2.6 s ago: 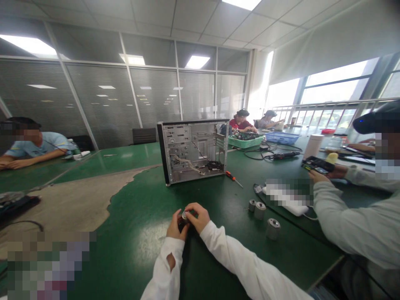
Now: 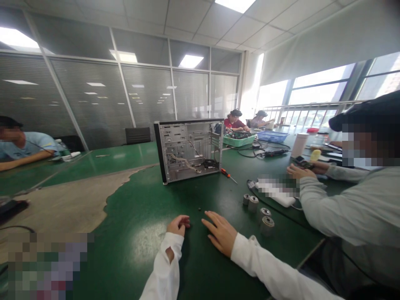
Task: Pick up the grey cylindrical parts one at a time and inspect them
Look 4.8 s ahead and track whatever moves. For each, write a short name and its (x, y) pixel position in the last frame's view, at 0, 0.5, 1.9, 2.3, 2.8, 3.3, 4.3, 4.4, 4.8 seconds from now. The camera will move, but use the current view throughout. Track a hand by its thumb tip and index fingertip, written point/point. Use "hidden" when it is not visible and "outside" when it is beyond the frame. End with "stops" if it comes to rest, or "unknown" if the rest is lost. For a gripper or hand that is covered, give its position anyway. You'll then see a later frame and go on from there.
grey metal cylindrical part: (265, 214) (265, 214) (267, 216) (241, 221) (204, 228) (175, 213) (178, 213) (178, 214) (182, 214)
left hand: (182, 227)/(188, 219) (182, 226)/(188, 218) (184, 223)/(189, 216) (184, 223)/(189, 216) (180, 220)/(181, 210) (180, 218)/(171, 204) (178, 216)/(177, 207) (179, 217)/(179, 207) (183, 215)/(176, 207)
right hand: (212, 234)/(204, 219) (217, 219)/(212, 219) (276, 221)/(259, 214) (288, 230)/(278, 221) (208, 231)/(197, 216) (186, 224)/(184, 204) (186, 221)/(182, 207) (186, 220)/(181, 207) (190, 214)/(186, 204)

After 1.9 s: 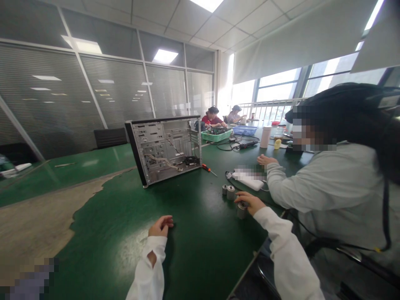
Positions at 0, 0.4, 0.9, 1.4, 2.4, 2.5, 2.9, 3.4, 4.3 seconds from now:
grey metal cylindrical part: (242, 203) (219, 212) (186, 226) (156, 217) (159, 217) (159, 217) (163, 217) (158, 217) (164, 216)
left hand: (166, 226)/(171, 217) (166, 225)/(171, 217) (162, 223)/(163, 213) (161, 222)/(151, 209) (159, 219)/(158, 210) (160, 220)/(160, 210) (164, 218)/(157, 210) (155, 216)/(159, 213) (168, 220)/(159, 209)
right hand: (249, 206)/(235, 203) (258, 212)/(250, 206) (190, 228)/(178, 216) (168, 225)/(165, 206) (167, 223)/(162, 209) (167, 222)/(162, 210) (172, 215)/(167, 205) (171, 209)/(169, 204) (166, 213)/(163, 210)

